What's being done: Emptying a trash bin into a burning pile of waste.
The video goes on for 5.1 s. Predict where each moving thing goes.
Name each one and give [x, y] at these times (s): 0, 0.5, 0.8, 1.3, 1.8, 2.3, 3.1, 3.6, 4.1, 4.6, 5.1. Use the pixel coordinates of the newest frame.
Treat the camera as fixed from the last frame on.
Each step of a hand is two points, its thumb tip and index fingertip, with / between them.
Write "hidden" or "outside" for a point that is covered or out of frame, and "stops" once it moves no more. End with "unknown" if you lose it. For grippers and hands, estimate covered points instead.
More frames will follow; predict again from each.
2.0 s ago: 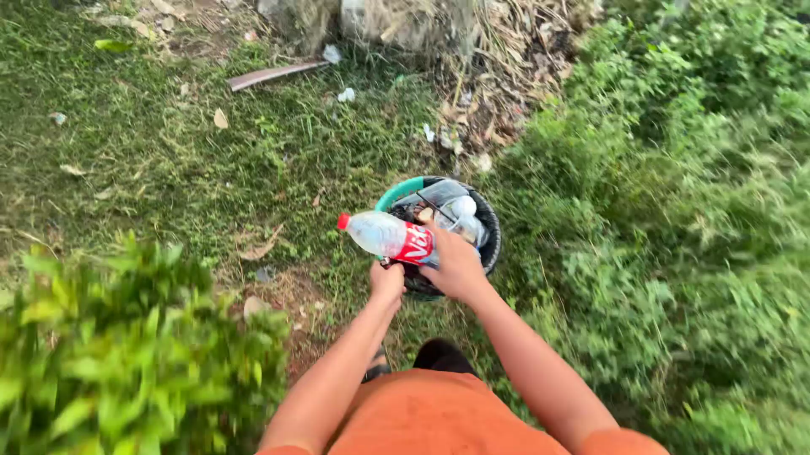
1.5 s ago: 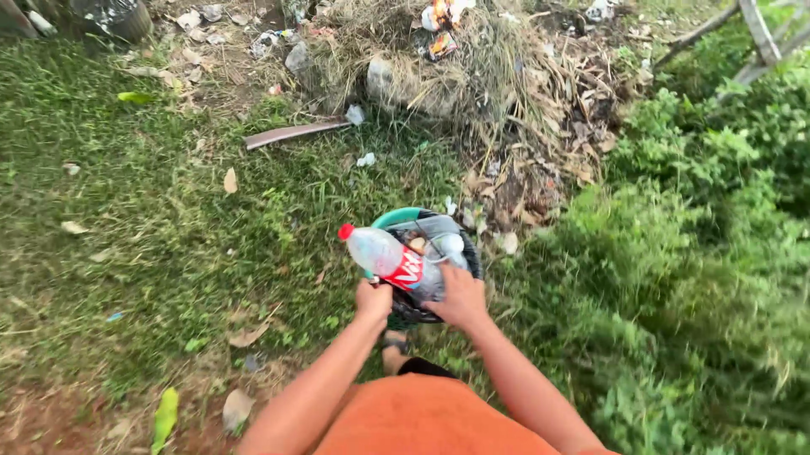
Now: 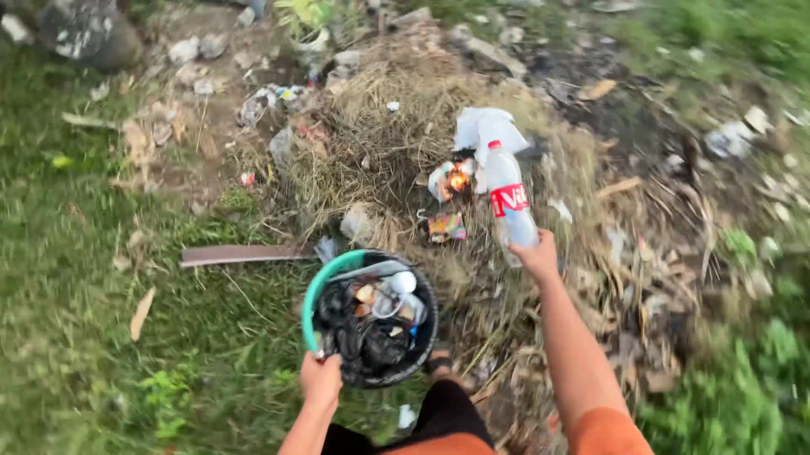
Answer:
green trash basket with black liner: [371, 318] [410, 293] [423, 292] [411, 297] [396, 318] [414, 297] [409, 299] [408, 288] [400, 274] [399, 270] [402, 276]
clear water bottle with red label: [510, 202] [480, 170] [475, 177] stops
white plastic sheet: [489, 130] [489, 130] [489, 130] [489, 130] [489, 133] [481, 130] [459, 170] stops
clear plastic cup: [392, 303] [392, 303] [392, 303] [392, 303] [392, 303] [392, 303] [392, 303] [392, 303] [392, 303] [392, 303] [428, 257]
small red lighter: [320, 356] [376, 339] [390, 334] [381, 345] [370, 372] [387, 347] [380, 348] [373, 336] [355, 322] [358, 319] [364, 316]
left hand: [334, 359]/[331, 354] [391, 340]/[386, 338] [404, 335]/[401, 333] [396, 343]/[392, 342] [386, 368]/[379, 369] [400, 344]/[393, 343] [393, 347]/[389, 346] [390, 334]/[379, 333] [373, 322]/[351, 316] [373, 319]/[344, 317] [381, 312]/[371, 313]
right hand: [510, 249]/[537, 233] [494, 200]/[513, 183] [495, 203]/[510, 187] [519, 143]/[526, 137] [526, 132]/[522, 133] [499, 165]/[500, 168] [445, 222]/[448, 220] [475, 271]/[473, 269] [428, 290]/[435, 276] [395, 326]/[394, 307] [441, 276]/[451, 251]

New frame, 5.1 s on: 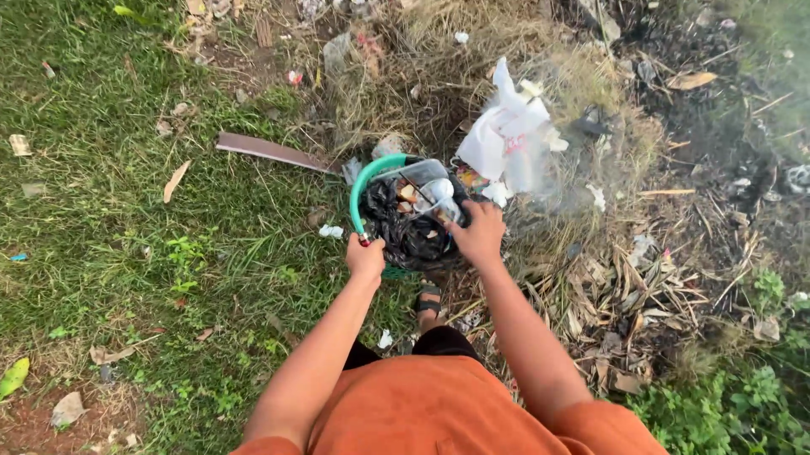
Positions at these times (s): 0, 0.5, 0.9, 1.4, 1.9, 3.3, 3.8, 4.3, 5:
green trash basket with black liner: [410, 215] [425, 203] [421, 209] [338, 204] [247, 161] [349, 41] [369, 54] [384, 82] [392, 61]
clear plastic cup: [444, 209] [509, 183] [536, 155] hidden hidden hidden hidden hidden [524, 131]
clear plastic tray: [415, 174] [415, 174] [415, 174] [415, 174] [415, 174] [415, 174] [415, 174] [479, 47] [524, 86]
small red lighter: [364, 241] [377, 235] [380, 248] [297, 243] [200, 197] hidden [333, 46] [334, 67] [338, 57]
left hand: [380, 242]/[372, 240] [395, 235]/[376, 232] [397, 244]/[378, 245] [314, 239]/[306, 241] [214, 195]/[205, 192] [313, 54]/[313, 59] [335, 57]/[336, 62] [337, 77]/[339, 80] [342, 66]/[344, 68]
right hand: [446, 225]/[464, 205] [497, 194]/[516, 187] [537, 164]/[557, 165] [398, 230]/[400, 216] [211, 202]/[226, 183] [348, 66]/[349, 56] [393, 39]/[400, 32] [487, 91]/[487, 90] [466, 101]/[479, 96]

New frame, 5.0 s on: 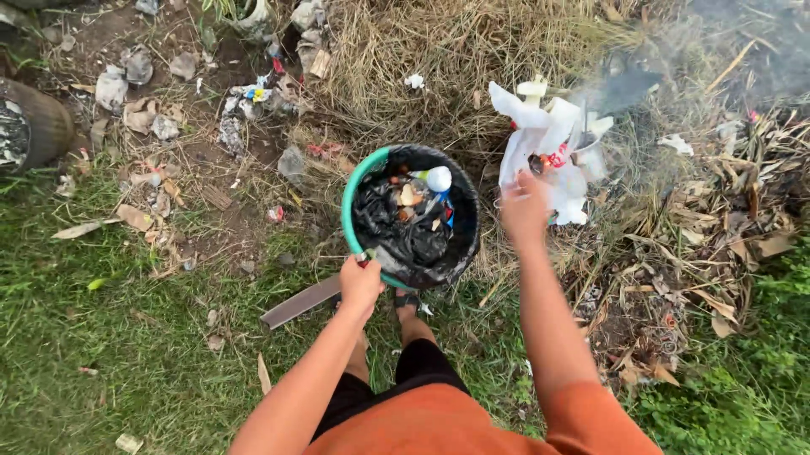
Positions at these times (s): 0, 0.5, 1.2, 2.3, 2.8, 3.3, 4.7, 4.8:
green trash basket with black liner: [411, 216] [415, 209] [409, 216] [451, 186] [408, 204] [422, 196] [399, 206] [403, 207]
small black plastic wad: [428, 241] [436, 191] [586, 135] [617, 151] stops
large black plastic bag: [385, 216] [385, 216] [385, 216] [429, 181] [469, 182] [582, 104] [633, 117] [628, 153]
small red lighter: [362, 259] [368, 247] [362, 256] [399, 231] [380, 236] [380, 234] [355, 250] [356, 250]
left hand: [374, 266]/[375, 263] [381, 252]/[382, 252] [375, 261]/[376, 263] [416, 236]/[397, 225] [393, 242]/[391, 241] [392, 239]/[391, 239] [367, 253]/[368, 252] [369, 252]/[370, 251]
right hand: [512, 193]/[519, 175] [454, 186]/[452, 175] [594, 156]/[607, 147] [442, 217]/[447, 217] [563, 133]/[568, 131] [636, 115]/[647, 114] [702, 113]/[704, 109] [689, 140]/[689, 137]

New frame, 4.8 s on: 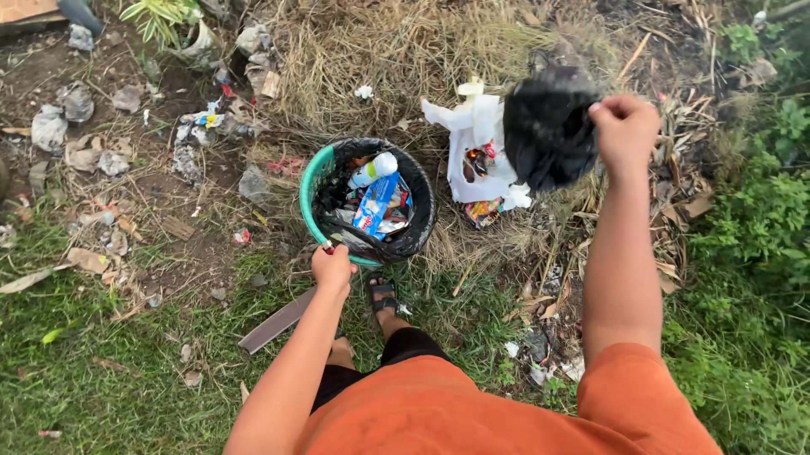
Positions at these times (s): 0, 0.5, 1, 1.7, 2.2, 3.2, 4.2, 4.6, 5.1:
green trash basket with black liner: [367, 202] [358, 214] [347, 218] [367, 211] [360, 216] [356, 216] [362, 222] [344, 222] [336, 222]
large black plastic bag: [553, 129] [472, 191] [463, 168] [473, 176] [471, 174] [456, 173] [467, 184] [492, 173] [478, 181]
small red lighter: [328, 248] [319, 259] [310, 266] [326, 257] [320, 260] [315, 261] [319, 266] [307, 268] [300, 271]
left hand: [341, 248]/[342, 247] [333, 260]/[332, 261] [324, 266]/[324, 264] [340, 259]/[338, 259] [334, 263]/[333, 264] [329, 263]/[327, 264] [336, 268]/[334, 270] [323, 267]/[320, 268] [315, 272]/[314, 272]
right hand: [598, 112]/[597, 109] [517, 168]/[521, 163] [525, 155]/[528, 153] [533, 168]/[536, 167] [531, 162]/[533, 163] [501, 158]/[503, 160] [523, 168]/[525, 171] [564, 156]/[568, 161] [546, 169]/[551, 173]

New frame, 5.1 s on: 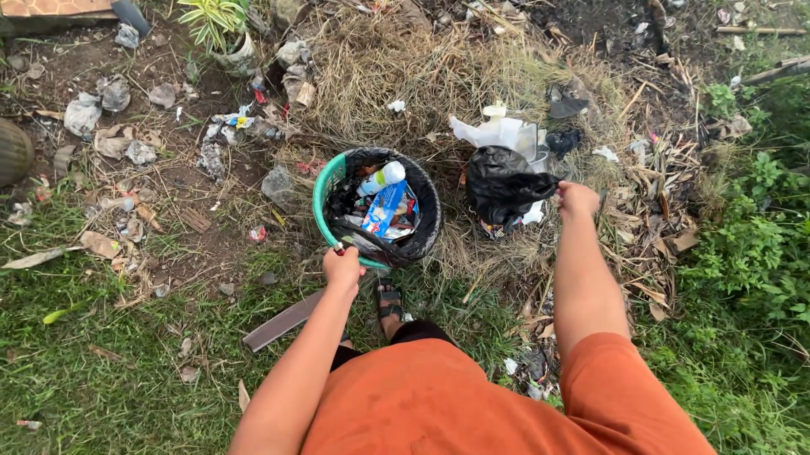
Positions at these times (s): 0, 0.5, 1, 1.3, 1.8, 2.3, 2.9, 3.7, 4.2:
green trash basket with black liner: [377, 207] [379, 217] [379, 215] [383, 214] [385, 217] [390, 211] [392, 207] [400, 212] [358, 206]
large black plastic bag: [504, 185] [473, 194] [483, 194] [485, 193] [479, 190] [475, 188] [484, 182] [479, 210] [460, 204]
small red lighter: [339, 249] [340, 256] [340, 253] [342, 252] [345, 254] [351, 248] [353, 247] [353, 237] [309, 234]
left hand: [353, 251]/[351, 251] [354, 258]/[352, 258] [353, 255]/[351, 257] [355, 255]/[353, 255] [359, 256]/[359, 257] [364, 251]/[364, 252] [365, 248]/[363, 250] [369, 235]/[364, 236] [321, 238]/[322, 237]
right hand: [564, 180]/[568, 184] [502, 207]/[504, 207] [526, 199]/[528, 199] [531, 195]/[533, 196] [524, 184]/[527, 185] [518, 190]/[519, 190] [537, 164]/[539, 163] [525, 192]/[523, 193] [443, 293]/[439, 290]

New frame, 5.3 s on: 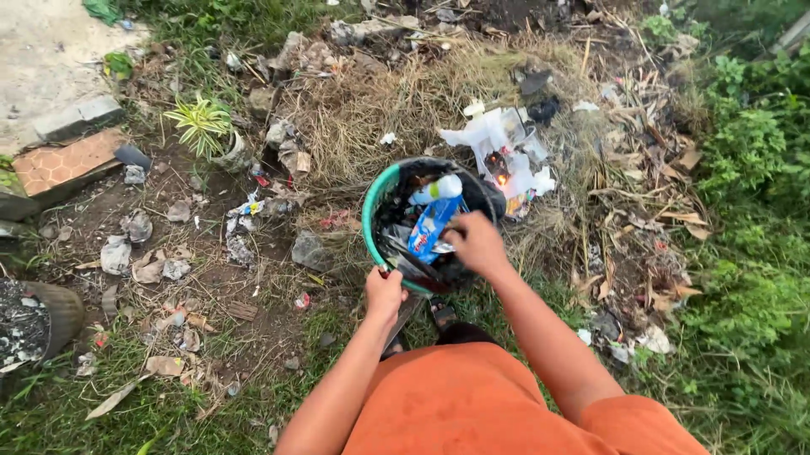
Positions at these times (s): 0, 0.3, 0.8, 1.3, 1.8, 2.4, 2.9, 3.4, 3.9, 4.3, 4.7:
green trash basket with black liner: [428, 227] [436, 229] [433, 227] [418, 224] [390, 232] [394, 217] [405, 215] [400, 213] [402, 212] [407, 212] [413, 212]
large black plastic bag: [482, 195] [482, 195] [482, 195] [482, 195] [470, 191] [505, 172] [507, 170] [509, 173] stops
small white bottle with green label: [437, 191] [445, 197] [526, 188] [510, 226] [502, 233] stops
small red lighter: [385, 272] [393, 271] [400, 266] [395, 272] [366, 280] [369, 269] [377, 267] [374, 268] [375, 266] [379, 266] [383, 266]
left hand: [399, 273]/[397, 271] [406, 273]/[406, 272] [412, 267]/[411, 267] [407, 270]/[406, 268] [379, 277]/[379, 276] [385, 268]/[382, 264] [394, 266]/[392, 262] [391, 265]/[388, 262] [391, 265]/[388, 264] [394, 264]/[392, 264] [399, 265]/[397, 264]
right hand: [447, 236]/[451, 226] [466, 200]/[460, 181] [531, 207]/[542, 208] [511, 231]/[511, 237] [460, 225]/[457, 224] [542, 143]/[545, 143] [538, 147]/[543, 144] [543, 154]/[548, 150] [535, 158]/[539, 155] [527, 174]/[535, 169] [531, 183]/[539, 180]

